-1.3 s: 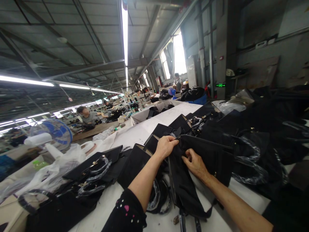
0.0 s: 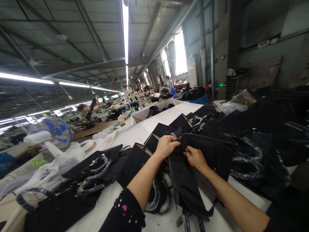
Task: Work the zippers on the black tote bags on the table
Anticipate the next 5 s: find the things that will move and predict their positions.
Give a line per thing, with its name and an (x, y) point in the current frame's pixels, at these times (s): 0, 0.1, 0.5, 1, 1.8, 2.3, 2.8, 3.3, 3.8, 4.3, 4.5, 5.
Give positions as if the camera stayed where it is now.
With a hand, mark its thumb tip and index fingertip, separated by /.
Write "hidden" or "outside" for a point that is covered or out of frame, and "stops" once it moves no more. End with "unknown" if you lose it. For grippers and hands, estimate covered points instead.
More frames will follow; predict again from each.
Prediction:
black tote bag with plastic-wrapped handles: (196, 169) (196, 168) (193, 163) (194, 163) (192, 163) (192, 163) (191, 163) (190, 164) (193, 163) (195, 164) (197, 163) (200, 168)
left hand: (179, 144)/(178, 146) (179, 143)/(178, 146) (179, 143)/(178, 145) (178, 146)/(177, 146) (176, 147)/(174, 147) (177, 150)/(174, 146) (176, 148)/(176, 148) (177, 150)/(177, 147) (178, 146)/(176, 147) (173, 138)/(174, 148) (169, 154)/(166, 148) (173, 181)/(178, 171)
right hand: (185, 152)/(188, 155) (185, 152)/(187, 155) (190, 147)/(189, 146) (183, 140)/(181, 141) (180, 142)/(180, 142) (179, 144)/(181, 144) (177, 144)/(175, 145) (176, 144)/(178, 146) (182, 144)/(179, 144) (180, 141)/(182, 142) (184, 140)/(187, 141) (179, 145)/(178, 145)

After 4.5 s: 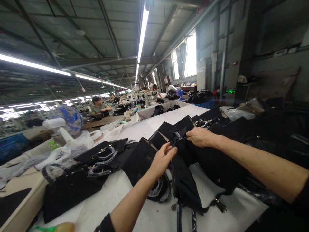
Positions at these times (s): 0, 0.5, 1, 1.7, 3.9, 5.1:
black tote bag with plastic-wrapped handles: (199, 160) (202, 164) (204, 169) (206, 174) (191, 177) (191, 188)
left hand: (175, 148)/(172, 143) (177, 171)/(182, 164) (177, 171)/(181, 167) (187, 160)/(184, 166) (174, 189)/(179, 178) (169, 171)/(171, 167)
right hand: (189, 138)/(191, 140) (184, 142)/(183, 142) (189, 147)/(188, 146) (193, 157)/(195, 153) (217, 170)/(209, 162) (176, 163)/(179, 170)

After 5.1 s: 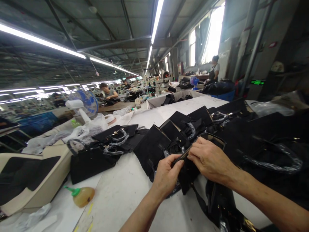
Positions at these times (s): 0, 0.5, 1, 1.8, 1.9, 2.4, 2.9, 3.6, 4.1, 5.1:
black tote bag with plastic-wrapped handles: (208, 182) (209, 181) (209, 182) (210, 182) (209, 182) (208, 181) (209, 182) (214, 176) (214, 174) (216, 172)
left hand: (183, 160)/(185, 157) (182, 162)/(184, 155) (185, 165)/(184, 155) (184, 161)/(185, 158) (184, 160)/(184, 156) (183, 160)/(186, 157) (187, 160)/(189, 159) (186, 157)/(186, 162) (185, 157)/(185, 162) (200, 151)/(201, 153)
right hand: (191, 154)/(195, 161) (196, 163)/(189, 165) (200, 163)/(193, 166) (188, 159)/(190, 163) (187, 158)/(188, 162) (189, 154)/(191, 161) (189, 155)/(192, 162) (201, 146)/(205, 152) (200, 145)/(203, 150) (210, 147)/(205, 148)

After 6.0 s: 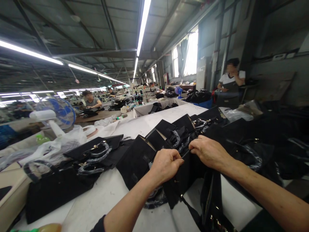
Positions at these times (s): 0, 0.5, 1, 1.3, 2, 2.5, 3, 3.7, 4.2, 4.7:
black tote bag with plastic-wrapped handles: (201, 179) (200, 176) (199, 176) (200, 177) (210, 184) (203, 179) (203, 178) (202, 171) (206, 179) (203, 178)
left hand: (182, 161)/(181, 164) (190, 157)/(188, 160) (191, 158)/(196, 154) (191, 157)/(196, 152) (185, 155)/(184, 155) (183, 153)/(186, 149) (185, 150)/(186, 151) (171, 149)/(171, 148) (199, 165)/(202, 156) (203, 151)/(201, 152)
right hand: (194, 149)/(192, 152) (200, 150)/(196, 148) (198, 145)/(198, 148) (198, 146)/(198, 148) (199, 146)/(193, 145) (193, 150)/(191, 151) (193, 146)/(193, 150) (221, 159)/(218, 151) (224, 180)/(218, 161) (220, 165)/(220, 160)

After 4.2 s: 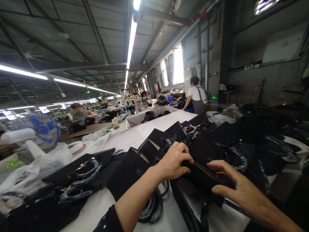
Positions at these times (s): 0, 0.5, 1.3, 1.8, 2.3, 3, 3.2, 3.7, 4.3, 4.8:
black tote bag with plastic-wrapped handles: (199, 188) (197, 188) (198, 184) (194, 179) (195, 180) (195, 179) (196, 180) (195, 179) (196, 180) (198, 185)
left hand: (191, 173)/(193, 165) (194, 158)/(193, 160) (196, 152)/(193, 154) (187, 149)/(185, 152) (185, 147)/(184, 151) (179, 148)/(178, 150) (179, 147)/(177, 150) (179, 147)/(177, 149) (174, 165)/(174, 153) (177, 161)/(176, 155)
right hand: (215, 186)/(209, 167) (211, 172)/(211, 166) (211, 155)/(214, 158) (204, 150)/(206, 153) (203, 152)/(207, 156) (195, 150)/(198, 155) (195, 151)/(197, 155) (193, 150)/(198, 155) (190, 156)/(193, 161) (190, 154)/(197, 159)

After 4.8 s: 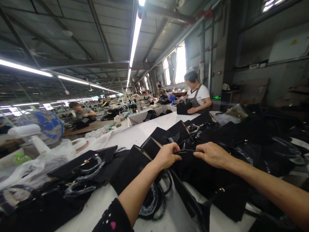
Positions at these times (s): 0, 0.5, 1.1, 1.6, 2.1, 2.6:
left hand: (181, 160)/(179, 154) (184, 155)/(184, 153) (184, 152)/(182, 153) (182, 153)/(181, 148) (177, 156)/(174, 154) (177, 151)/(175, 154)
right hand: (195, 153)/(202, 158) (194, 153)/(201, 157) (194, 153)/(201, 157) (189, 149)/(193, 153) (185, 149)/(183, 149) (180, 150)/(179, 152)

